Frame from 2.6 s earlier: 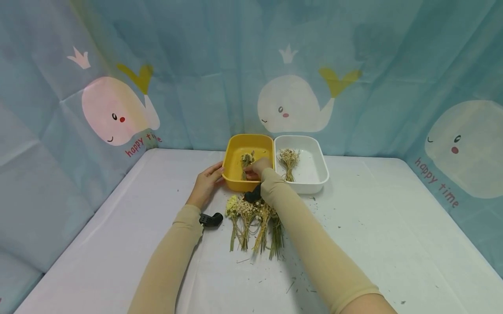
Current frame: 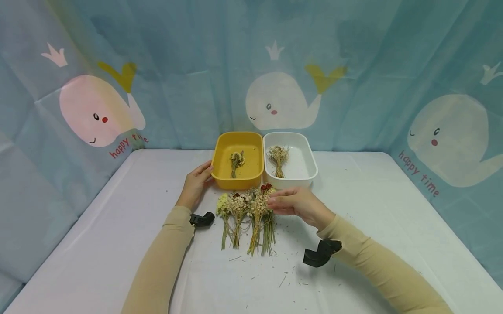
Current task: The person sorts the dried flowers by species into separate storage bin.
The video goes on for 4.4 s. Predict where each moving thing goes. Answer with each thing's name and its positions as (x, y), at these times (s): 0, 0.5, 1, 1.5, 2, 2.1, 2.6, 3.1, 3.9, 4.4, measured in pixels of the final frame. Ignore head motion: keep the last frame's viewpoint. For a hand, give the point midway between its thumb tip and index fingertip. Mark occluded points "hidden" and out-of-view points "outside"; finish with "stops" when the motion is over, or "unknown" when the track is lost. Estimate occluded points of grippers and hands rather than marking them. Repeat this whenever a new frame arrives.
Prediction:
cream and red dried flower bunch: (259, 216) (259, 216) (259, 216) (257, 216) (259, 216) (260, 214) (268, 186) (274, 168) (278, 152) (277, 151)
right hand: (263, 201) (259, 217) (254, 222) (248, 225) (250, 224) (251, 222) (259, 195) (267, 172) (272, 152) (272, 153)

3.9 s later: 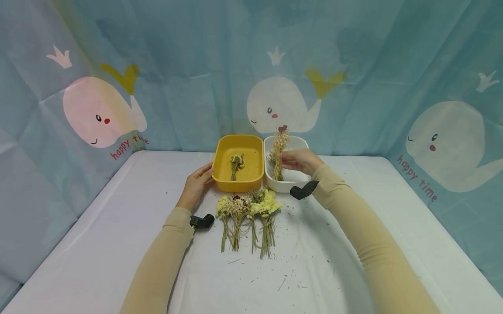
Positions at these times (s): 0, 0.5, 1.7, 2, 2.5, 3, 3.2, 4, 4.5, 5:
right hand: (272, 155) (272, 155) (267, 165) (268, 164) (274, 169) (274, 188) (273, 196) (268, 219) (265, 224) (261, 227)

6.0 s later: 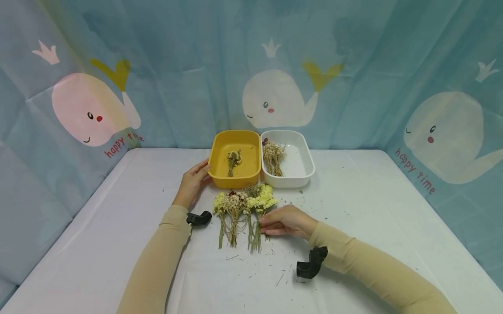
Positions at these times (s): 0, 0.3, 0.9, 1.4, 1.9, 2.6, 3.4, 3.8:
large yellow dried flower bunch: (259, 214) (259, 214) (261, 213) (267, 210) (268, 196) (262, 171) (242, 155) (239, 149)
right hand: (252, 223) (250, 222) (253, 221) (260, 220) (262, 204) (255, 178) (233, 159) (230, 151)

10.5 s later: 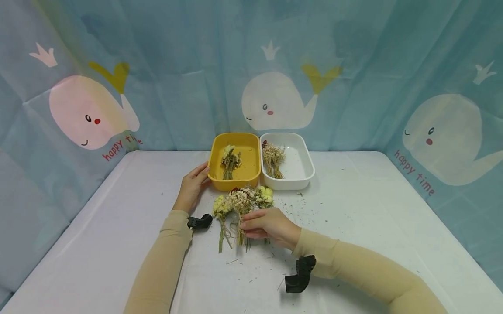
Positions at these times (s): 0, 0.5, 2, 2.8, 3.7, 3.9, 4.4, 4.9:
cream and red dried flower bunch: (241, 213) (251, 201) (281, 155) (284, 153) (279, 160) stops
right hand: (233, 224) (246, 215) (278, 162) (278, 157) (274, 164) (275, 165) (276, 164) (278, 163)

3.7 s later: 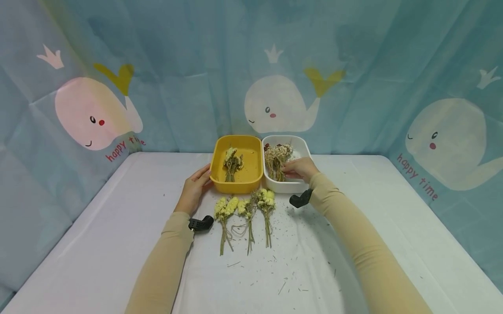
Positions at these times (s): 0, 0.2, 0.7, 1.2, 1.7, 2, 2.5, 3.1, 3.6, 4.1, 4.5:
right hand: (276, 167) (277, 167) (278, 167) (280, 165) (278, 178) (278, 191) (272, 206) (265, 216) (261, 217) (256, 215) (257, 214)

